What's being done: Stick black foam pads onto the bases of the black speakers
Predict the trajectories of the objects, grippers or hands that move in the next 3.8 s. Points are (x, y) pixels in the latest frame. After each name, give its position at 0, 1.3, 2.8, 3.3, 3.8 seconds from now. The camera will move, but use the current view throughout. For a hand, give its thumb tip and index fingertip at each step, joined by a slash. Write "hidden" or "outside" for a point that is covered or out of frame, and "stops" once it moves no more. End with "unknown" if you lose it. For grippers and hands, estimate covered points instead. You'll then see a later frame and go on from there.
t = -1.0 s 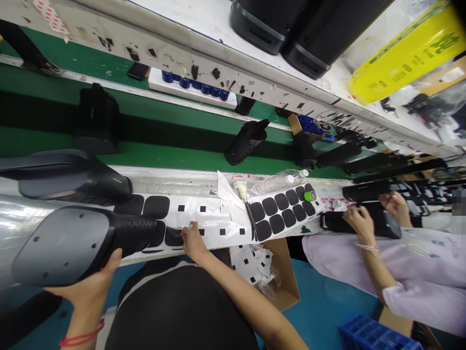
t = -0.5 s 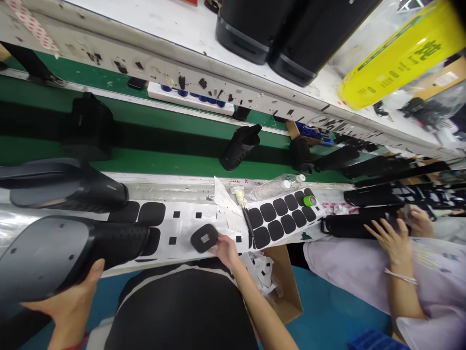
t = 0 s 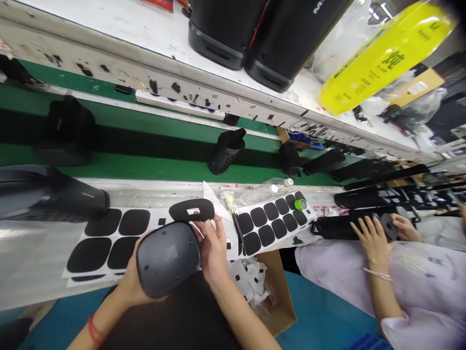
black speaker: (169, 259) (180, 259) (181, 257) stops
black foam pad with square cutout: (191, 210) (183, 264) (181, 261) stops
left hand: (169, 271)/(162, 230) (147, 251)/(179, 232) (174, 268)/(177, 231) (173, 267)/(176, 230) (175, 233)/(181, 229)
right hand: (207, 221)/(210, 218) (197, 238)/(196, 237) (194, 240)/(193, 238) (196, 267)/(199, 234) (196, 231)/(188, 216)

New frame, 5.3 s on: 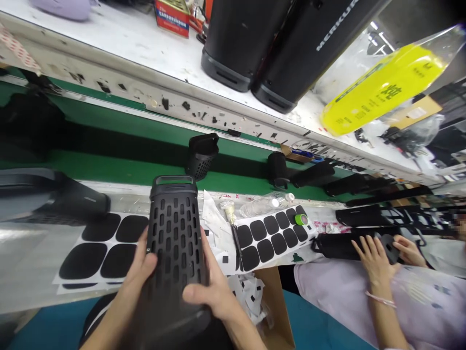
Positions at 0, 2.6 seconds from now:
black speaker: (175, 258) (184, 252)
left hand: (155, 255)/(151, 228) (174, 273)/(175, 223)
right hand: (183, 304)/(198, 228) (199, 262)/(204, 213)

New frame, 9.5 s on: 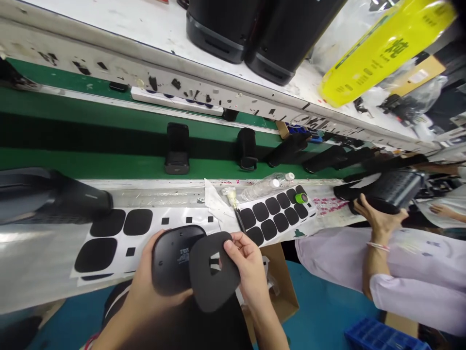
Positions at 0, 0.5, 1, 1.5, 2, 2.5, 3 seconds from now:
black speaker: (177, 259) (187, 252) (194, 258) (195, 254) (187, 250) (194, 251) (195, 252)
black foam pad with square cutout: (215, 270) (187, 251) (199, 262) (194, 254) (197, 259) (192, 251) (193, 252)
left hand: (191, 273)/(162, 231) (195, 269)/(167, 226) (197, 272)/(174, 232) (206, 273)/(176, 228) (196, 271)/(168, 228) (204, 275)/(172, 227) (206, 277)/(174, 227)
right hand: (225, 240)/(225, 244) (206, 228)/(204, 232) (206, 235)/(212, 240) (203, 233)/(209, 238) (206, 232)/(218, 236) (197, 233)/(206, 236) (193, 237)/(209, 236)

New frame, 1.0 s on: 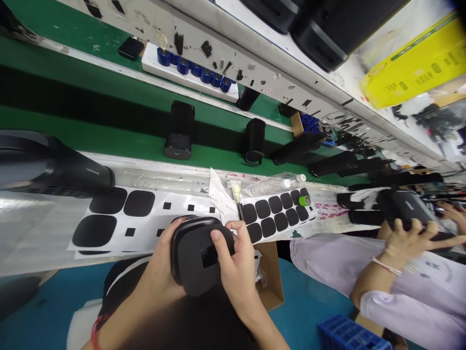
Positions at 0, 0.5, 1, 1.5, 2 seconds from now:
black speaker: (198, 251) (199, 248) (191, 242) (198, 244) (199, 245)
black foam pad with square cutout: (205, 258) (200, 249) (205, 255) (198, 245) (200, 246)
left hand: (200, 265)/(179, 221) (208, 267)/(181, 218) (198, 263)/(173, 217) (206, 268)/(178, 216) (208, 270)/(180, 216)
right hand: (214, 230)/(220, 235) (211, 228)/(217, 234) (217, 228)/(228, 233) (205, 227)/(215, 231) (201, 231)/(218, 232)

